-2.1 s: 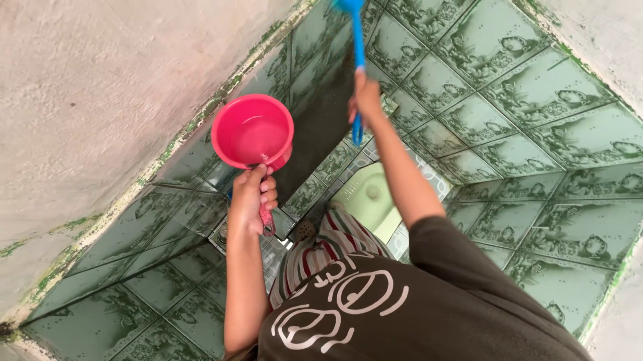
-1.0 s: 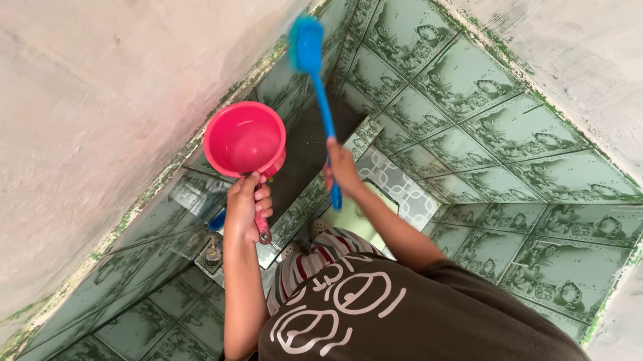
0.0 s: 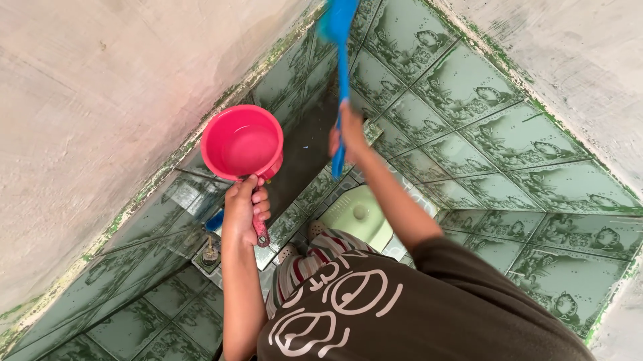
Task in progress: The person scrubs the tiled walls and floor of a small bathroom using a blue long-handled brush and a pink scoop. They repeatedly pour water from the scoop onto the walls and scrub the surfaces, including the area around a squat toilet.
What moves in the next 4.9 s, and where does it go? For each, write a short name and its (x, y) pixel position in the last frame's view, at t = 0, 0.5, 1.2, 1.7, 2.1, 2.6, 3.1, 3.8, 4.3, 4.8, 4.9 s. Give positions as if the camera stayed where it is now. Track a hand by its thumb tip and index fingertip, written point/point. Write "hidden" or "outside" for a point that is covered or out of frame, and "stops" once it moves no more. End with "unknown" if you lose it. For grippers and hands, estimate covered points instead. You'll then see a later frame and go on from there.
pink water scoop: (243, 149) (242, 150) (240, 152) (237, 152) (230, 154) (223, 150) (226, 151) (236, 149) (244, 151) stops
blue long-handled brush: (343, 76) (362, 66) (344, 80) (346, 84) (306, 122) (301, 125) (312, 117) (312, 119) (318, 112) (334, 98) (316, 110)
left hand: (256, 176)/(260, 184) (254, 177)/(259, 185) (254, 178)/(258, 185) (251, 178)/(256, 185) (244, 179)/(250, 185) (239, 175)/(244, 182) (241, 176)/(246, 182) (250, 174)/(254, 180) (256, 175)/(260, 182) stops
right hand: (347, 101)/(338, 125) (360, 79)/(350, 102) (344, 98)/(336, 120) (344, 99)/(336, 122) (317, 150)/(315, 173) (316, 155)/(314, 173) (326, 144)/(323, 164) (324, 150)/(322, 168) (326, 134)/(323, 154) (338, 120)/(333, 140) (326, 141)/(323, 162)

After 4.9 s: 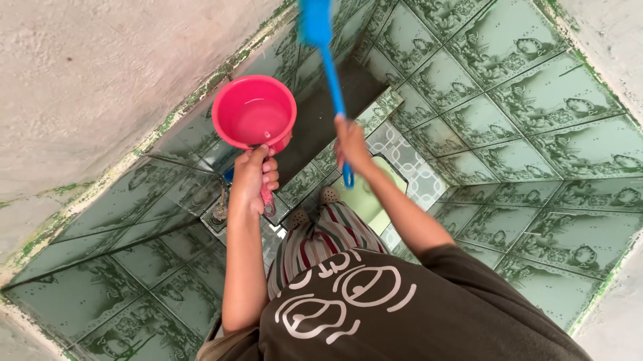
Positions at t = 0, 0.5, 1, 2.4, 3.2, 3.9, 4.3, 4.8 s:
blue long-handled brush: (333, 80) (353, 67) (362, 55) (336, 77) (325, 93) (333, 80) (318, 93) (344, 72)
right hand: (341, 115)/(337, 137) (356, 91)/(347, 115) (362, 77)/(353, 97) (342, 107)/(336, 130) (333, 132)/(330, 150) (340, 114)/(335, 135) (329, 123)/(322, 149) (345, 100)/(337, 122)

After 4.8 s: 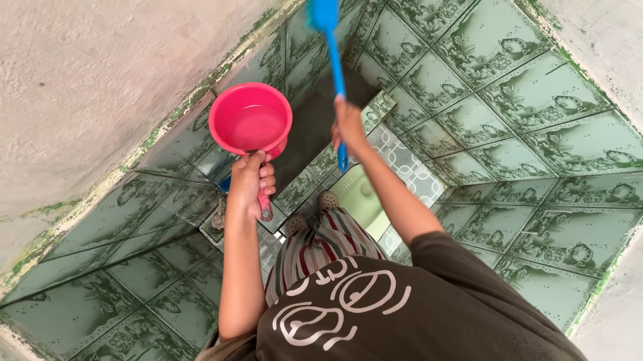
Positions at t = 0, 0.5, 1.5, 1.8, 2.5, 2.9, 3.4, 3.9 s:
pink water scoop: (251, 127) (254, 127) (291, 109) (270, 161) (299, 179) (301, 173) (302, 162) (331, 124)
blue long-handled brush: (337, 68) (353, 58) (376, 110) (373, 124) (358, 165) (361, 167) (379, 176) (383, 173)
left hand: (264, 151)/(268, 159) (266, 152)/(270, 158) (308, 121)/(304, 123) (285, 166)/(281, 168) (306, 187)/(309, 190) (309, 179)/(313, 184) (307, 169)/(304, 175) (330, 142)/(330, 146)
right hand: (340, 97)/(333, 119) (355, 78)/(348, 99) (382, 127)/(383, 144) (380, 137)/(383, 153) (361, 178)/(364, 179) (365, 184)/(366, 184) (383, 195)/(383, 193) (385, 193)/(386, 192)

